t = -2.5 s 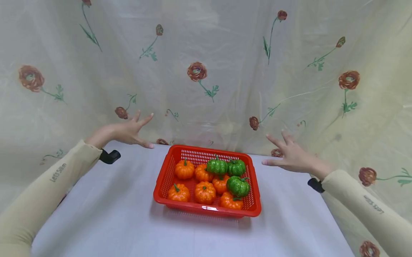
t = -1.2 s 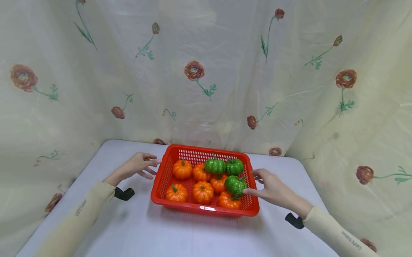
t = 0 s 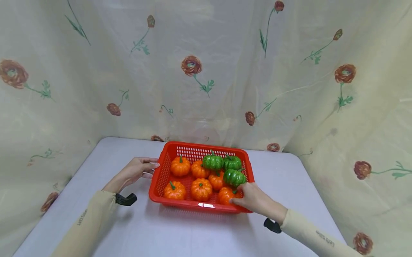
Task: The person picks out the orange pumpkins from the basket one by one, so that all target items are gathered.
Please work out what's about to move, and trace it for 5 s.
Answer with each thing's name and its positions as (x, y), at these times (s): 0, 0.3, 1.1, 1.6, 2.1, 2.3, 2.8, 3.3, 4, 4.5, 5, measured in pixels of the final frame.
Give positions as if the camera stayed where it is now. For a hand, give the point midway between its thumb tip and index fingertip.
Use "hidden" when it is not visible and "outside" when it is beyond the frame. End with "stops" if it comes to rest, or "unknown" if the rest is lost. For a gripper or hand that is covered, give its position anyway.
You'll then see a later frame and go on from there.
green pumpkin: (235, 178) (235, 178) (235, 178) (229, 175) (218, 185) (218, 182) stops
right hand: (236, 194) (238, 195) (239, 196) (236, 194) (232, 190) (231, 191) (229, 189) (230, 191) (233, 190) (234, 189) (236, 188)

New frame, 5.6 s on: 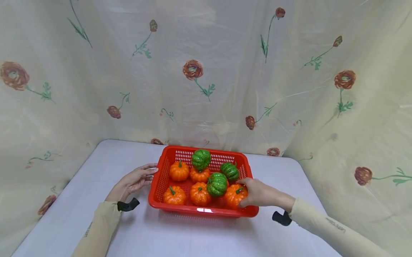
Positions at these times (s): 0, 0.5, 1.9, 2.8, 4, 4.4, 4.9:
orange pumpkin: (236, 196) (242, 195) (260, 171) (273, 170) (272, 177) stops
right hand: (239, 190) (245, 188) (262, 165) (274, 164) (274, 172) (276, 170) (273, 159)

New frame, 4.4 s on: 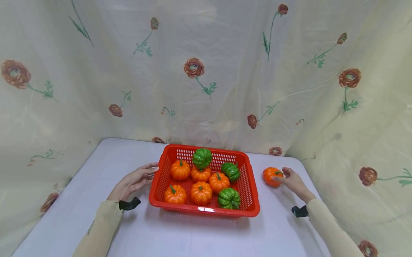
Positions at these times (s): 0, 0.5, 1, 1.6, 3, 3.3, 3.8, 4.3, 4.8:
right hand: (278, 170) (275, 159) (259, 155) (238, 160) (207, 183) (207, 184) (204, 188) (205, 189) (206, 184)

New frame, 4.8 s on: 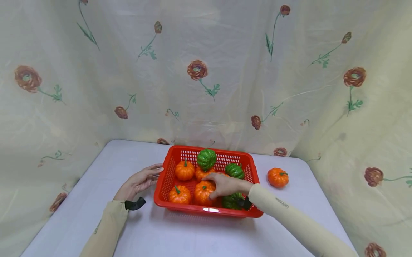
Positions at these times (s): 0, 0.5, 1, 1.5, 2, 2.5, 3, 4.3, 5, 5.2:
orange pumpkin: (205, 193) (214, 184) (238, 178) (266, 177) (284, 188) (286, 196) stops
right hand: (210, 185) (217, 177) (241, 172) (268, 171) (285, 181) (286, 188) (285, 188) (254, 168) (233, 176) (231, 178)

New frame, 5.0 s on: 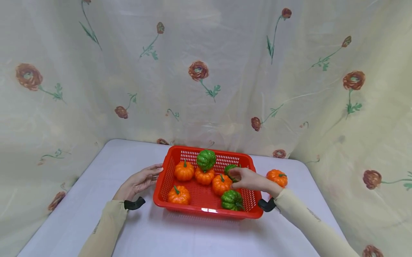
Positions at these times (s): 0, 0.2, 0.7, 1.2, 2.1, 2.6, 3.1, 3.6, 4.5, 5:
orange pumpkin: (222, 185) (222, 185) (222, 185) (220, 185) (220, 187) (220, 188) (220, 185) (231, 182) (291, 179) (303, 186)
right hand: (232, 177) (230, 179) (227, 181) (228, 183) (227, 185) (225, 186) (224, 179) (233, 175) (292, 173) (302, 180)

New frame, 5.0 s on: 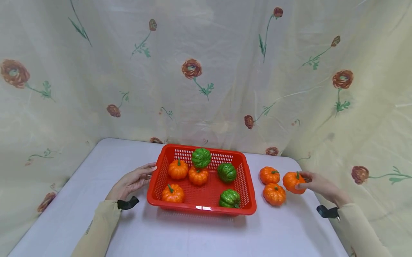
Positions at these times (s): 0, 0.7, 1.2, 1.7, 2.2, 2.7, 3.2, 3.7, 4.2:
right hand: (294, 177) (291, 180) (290, 178) (284, 168) (264, 162) (241, 160) (219, 166) (212, 172) (205, 172)

